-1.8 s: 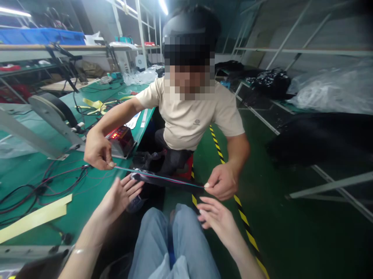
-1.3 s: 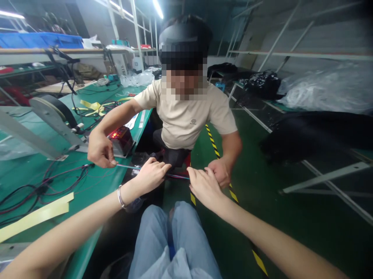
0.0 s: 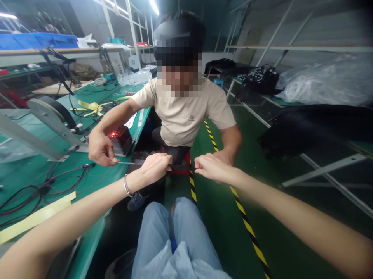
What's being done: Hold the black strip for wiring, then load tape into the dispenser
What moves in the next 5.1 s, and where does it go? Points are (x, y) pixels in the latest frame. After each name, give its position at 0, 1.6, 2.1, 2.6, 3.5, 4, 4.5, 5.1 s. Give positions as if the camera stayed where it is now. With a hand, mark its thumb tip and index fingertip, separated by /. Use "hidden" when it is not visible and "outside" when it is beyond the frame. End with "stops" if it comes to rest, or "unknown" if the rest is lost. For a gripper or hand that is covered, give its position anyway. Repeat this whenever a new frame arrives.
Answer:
black tape strip: (178, 167) (173, 163) (172, 161) (172, 160) (171, 163) (172, 166) (176, 161) (174, 159)
left hand: (168, 167)/(170, 164) (142, 156)/(144, 159) (139, 155)/(146, 152) (138, 160)/(141, 158) (149, 160)/(147, 164) (152, 163)/(151, 145) (173, 163)/(171, 162) (173, 160)/(170, 161)

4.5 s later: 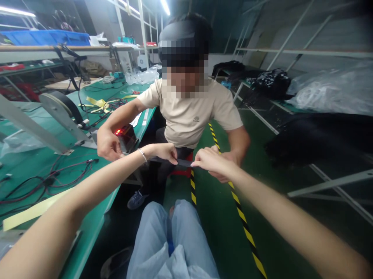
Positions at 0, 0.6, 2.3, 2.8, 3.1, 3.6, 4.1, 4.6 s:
black tape strip: (180, 163) (177, 161) (176, 165) (178, 166) (178, 161) (170, 176) (167, 184) (171, 181)
left hand: (176, 165)/(174, 164) (177, 163)/(173, 163) (153, 161)/(165, 154) (141, 158)/(157, 158) (147, 151)/(152, 153) (147, 168)/(148, 173) (138, 173)/(140, 175) (143, 164)/(148, 170)
right hand: (186, 164)/(193, 165) (178, 159)/(177, 162) unknown

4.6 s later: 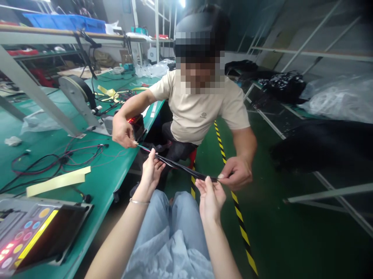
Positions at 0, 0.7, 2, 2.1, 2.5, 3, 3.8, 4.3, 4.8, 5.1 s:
black tape strip: (180, 167) (179, 168) (182, 161) (181, 161) (178, 163) (175, 163) (179, 161) (179, 161) (177, 160) (177, 158)
left hand: (154, 149)/(158, 155) (176, 162)/(172, 162) (155, 150)/(158, 150) (158, 150)/(158, 151) (152, 153)/(153, 153) (148, 155)/(149, 154) (182, 158)/(180, 158) (173, 158)/(176, 157) (151, 152)/(151, 151) (152, 148)/(150, 145)
right hand: (207, 175)/(207, 180) (204, 173)/(205, 179) (203, 168)/(205, 172) (203, 167)/(203, 171) (201, 169)/(201, 168) (197, 168)/(198, 170) (203, 169)/(201, 172) (203, 170)/(203, 172) (201, 167)/(202, 169) (202, 170)/(201, 169)

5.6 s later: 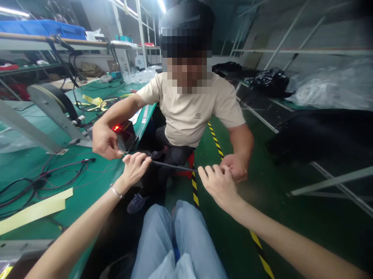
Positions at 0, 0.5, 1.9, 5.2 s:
left hand: (147, 160)/(150, 159) (152, 164)/(155, 165) (151, 157)/(149, 159) (149, 161)/(148, 162)
right hand: (207, 171)/(201, 167) (202, 171)/(196, 166) (198, 159)/(206, 161) (195, 168)/(197, 166)

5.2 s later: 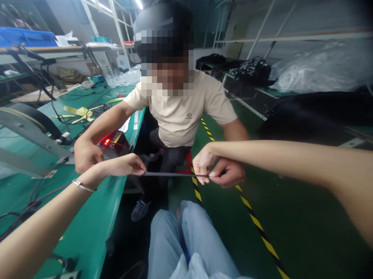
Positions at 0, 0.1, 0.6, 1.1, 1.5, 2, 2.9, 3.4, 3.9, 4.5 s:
black tape strip: (169, 174) (166, 175) (166, 174) (165, 176) (161, 174) (163, 175) (170, 175) stops
left hand: (147, 176)/(146, 176) (147, 176)/(145, 177) (145, 175)/(141, 177) (144, 177)/(143, 177) (141, 175)/(143, 173) (141, 174)/(141, 172) (146, 168)/(149, 167) (175, 171)/(168, 175) (164, 171)/(163, 168) (167, 175)/(160, 175)
right hand: (195, 175)/(197, 173) (191, 173)/(192, 176) (179, 181)/(180, 178) (174, 172)/(179, 182) (173, 183)/(167, 181) (165, 181)/(166, 170) (180, 175)/(174, 176) (187, 172)/(186, 171) (189, 167)/(181, 172) (197, 167)/(185, 170)

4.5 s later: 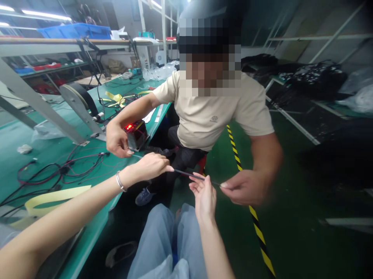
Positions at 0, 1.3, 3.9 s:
left hand: (175, 172)/(168, 170) (199, 182)/(204, 175) outside
right hand: (208, 174)/(195, 173) (200, 201)/(196, 195) (9, 251)/(34, 224)

